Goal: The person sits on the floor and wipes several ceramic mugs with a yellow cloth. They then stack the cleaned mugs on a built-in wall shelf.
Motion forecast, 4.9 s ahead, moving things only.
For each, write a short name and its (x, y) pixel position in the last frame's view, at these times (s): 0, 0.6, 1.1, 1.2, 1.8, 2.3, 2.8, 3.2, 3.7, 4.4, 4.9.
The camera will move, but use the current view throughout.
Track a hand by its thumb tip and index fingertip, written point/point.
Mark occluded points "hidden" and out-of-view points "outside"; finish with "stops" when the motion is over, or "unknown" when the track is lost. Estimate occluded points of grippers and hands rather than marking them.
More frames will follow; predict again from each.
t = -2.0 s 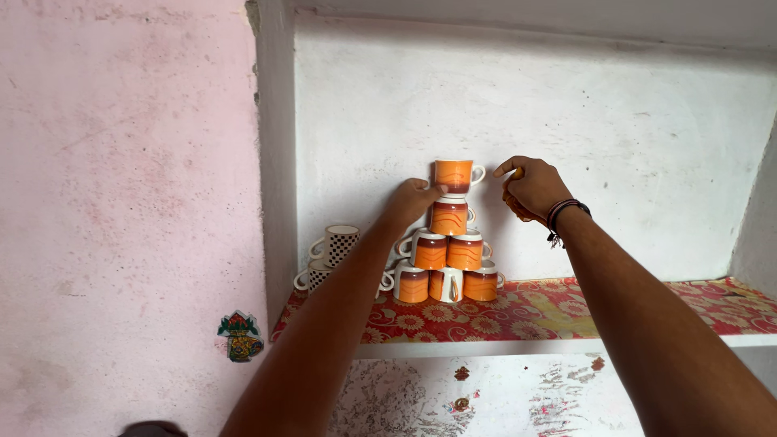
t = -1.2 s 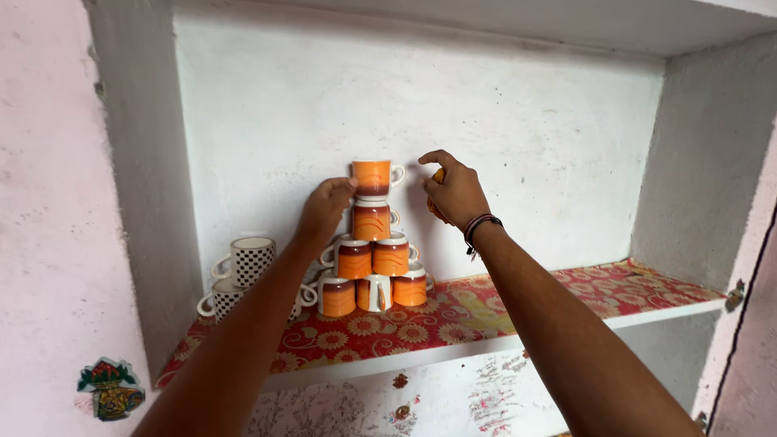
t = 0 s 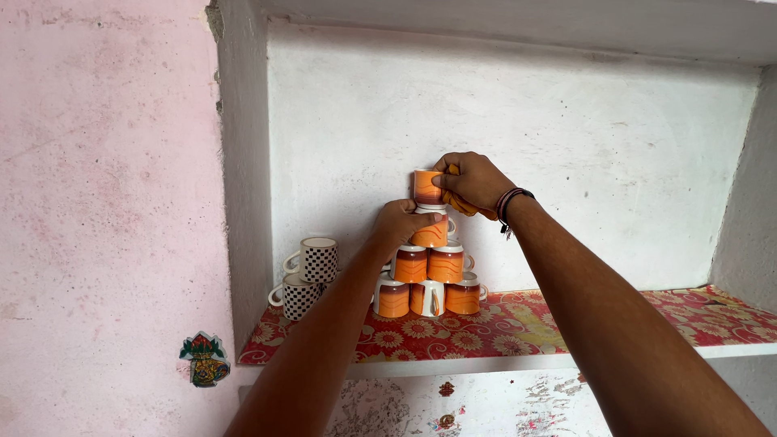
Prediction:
yellow cloth: (464, 205) (488, 228) (453, 244) (454, 245) (456, 244) (464, 214) (461, 216) (465, 220) (465, 225) (525, 242) (734, 311)
orange mug with maroon base: (429, 188) (422, 186) (422, 186) (422, 186) (422, 186) (423, 195) (421, 195) (421, 194) (422, 201) (416, 217) (416, 217)
orange mug with maroon base: (430, 229) (430, 229) (420, 228) (419, 226) (420, 225) (423, 231) (423, 231) (422, 232) (424, 238) (414, 255) (414, 255)
left hand: (439, 217)/(430, 214) (400, 204)/(389, 210) (419, 230)/(406, 223) (418, 229)/(407, 222) (421, 231)/(406, 219) (419, 192)/(410, 198) (424, 198)/(405, 198) (431, 226)/(416, 220) (431, 231)/(420, 221) (393, 216)/(387, 206) (559, 350)/(564, 326)
right hand: (435, 179)/(436, 182) (473, 205)/(469, 204) (430, 226)/(439, 230) (430, 225)/(438, 228) (427, 223)/(439, 227) (451, 189)/(455, 191) (452, 192)/(456, 189) (452, 192)/(452, 196) (451, 192)/(451, 200) (516, 219)/(516, 221) (650, 296)/(646, 299)

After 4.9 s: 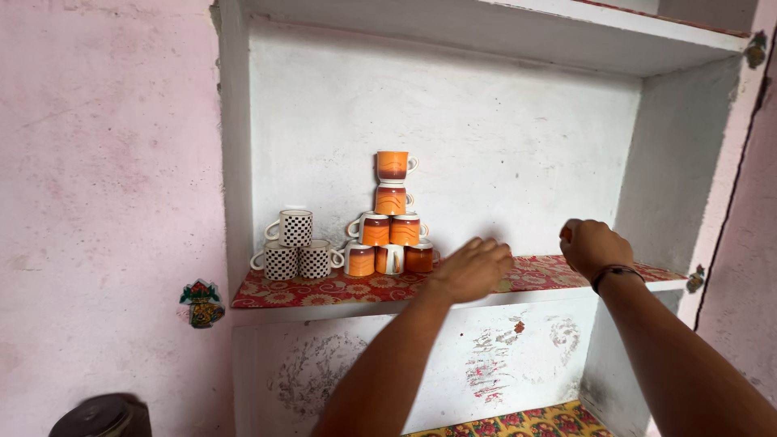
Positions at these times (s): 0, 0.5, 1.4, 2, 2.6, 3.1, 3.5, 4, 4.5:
yellow cloth: (621, 244) outside outside outside outside outside outside outside outside
left hand: (501, 282)/(505, 265) (663, 329)/(672, 328) outside outside outside outside outside outside outside
right hand: (567, 239)/(565, 242) outside outside outside outside outside outside outside outside

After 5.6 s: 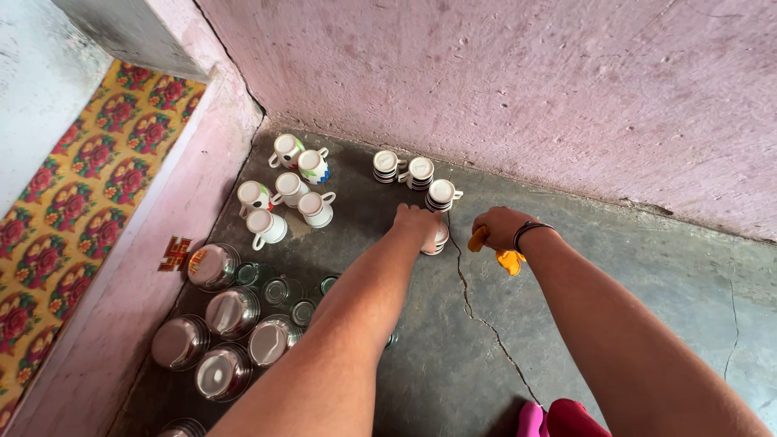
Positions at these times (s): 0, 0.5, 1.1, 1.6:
yellow cloth: (505, 255) (433, 172) (470, 130) (456, 115)
white mug with dark stripes: (435, 238) (416, 148) (441, 122) (409, 52)
left hand: (429, 252)/(434, 225) (421, 158)/(409, 156) (440, 152)/(434, 125) (394, 55)/(403, 76)
right hand: (490, 243)/(477, 236) (439, 156)/(431, 139) (452, 101)/(438, 84) (462, 90)/(446, 67)

